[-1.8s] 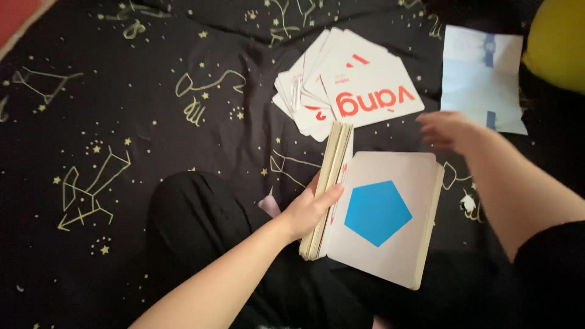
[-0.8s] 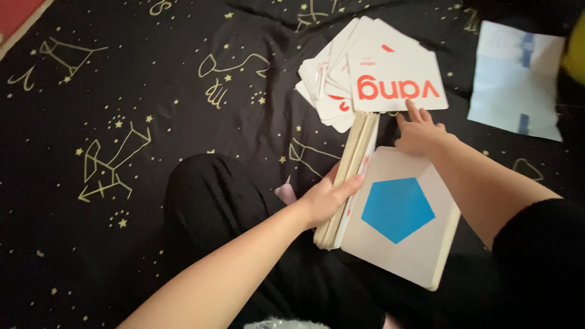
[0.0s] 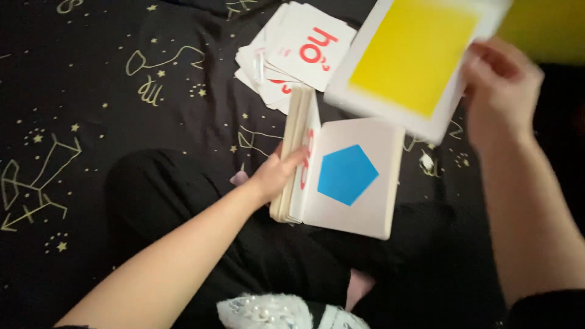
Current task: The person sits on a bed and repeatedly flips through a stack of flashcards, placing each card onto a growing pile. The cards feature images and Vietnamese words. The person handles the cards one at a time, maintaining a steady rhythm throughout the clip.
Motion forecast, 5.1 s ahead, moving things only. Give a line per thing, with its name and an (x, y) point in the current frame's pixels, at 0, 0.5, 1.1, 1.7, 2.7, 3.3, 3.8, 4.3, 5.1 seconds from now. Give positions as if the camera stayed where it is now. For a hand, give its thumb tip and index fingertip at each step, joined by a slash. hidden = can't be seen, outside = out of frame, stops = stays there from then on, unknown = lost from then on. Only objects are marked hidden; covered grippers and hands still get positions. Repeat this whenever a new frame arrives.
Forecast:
thick stack of flashcards: (331, 170) (332, 173) (353, 168) (336, 166) (318, 156) (333, 158) (336, 158) (333, 166) (313, 156)
yellow "vàng" flashcard: (413, 53) (347, 173) hidden hidden hidden hidden hidden hidden hidden
tiger "hổ" flashcard: (311, 46) (311, 46) (311, 46) (311, 46) (311, 46) (311, 46) (311, 46) (311, 46) (295, 34)
left hand: (305, 147)/(304, 142) (316, 151)/(306, 144) (357, 156)/(328, 140) (310, 138)/(309, 137) (315, 142)/(299, 134) (318, 135)/(308, 134) (311, 136)/(310, 127) (298, 137)/(292, 139) (277, 139)/(289, 128)
right hand: (465, 64)/(470, 50) (380, 165)/(389, 142) (360, 158)/(396, 151) (368, 160)/(386, 139) (338, 149)/(351, 132) (353, 154)/(361, 139) (353, 159)/(367, 142) (383, 147)/(398, 145) (309, 90)/(313, 82)

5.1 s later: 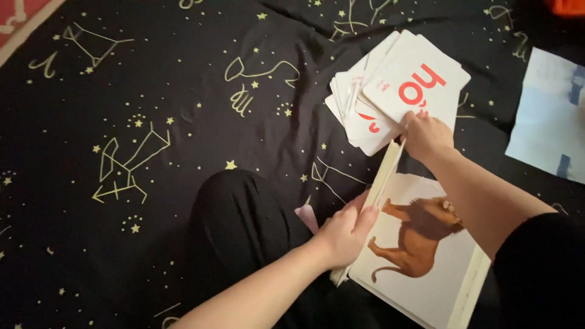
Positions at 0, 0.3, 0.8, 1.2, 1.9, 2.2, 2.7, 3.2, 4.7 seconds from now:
thick stack of flashcards: (407, 236) (416, 250) (406, 257) (399, 266) (405, 249) (412, 247) (415, 240) (432, 243) (436, 245)
tiger "hổ" flashcard: (416, 82) (472, 74) (537, 210) (443, 273) (427, 284) (426, 285) hidden hidden hidden
left hand: (372, 206)/(383, 189) (375, 210)/(379, 201) (376, 207)/(375, 203) (392, 223)/(383, 213) (387, 214)/(381, 206) (415, 237)/(389, 206) (411, 233)/(393, 199) (435, 246)/(414, 201) (442, 258)/(423, 209)
right hand: (405, 135)/(411, 127) (511, 97)/(505, 96) outside (513, 198)/(513, 203) (496, 237)/(501, 234) (446, 255)/(445, 243) (437, 260)/(432, 238) (430, 252)/(430, 242) (412, 249)/(430, 229)

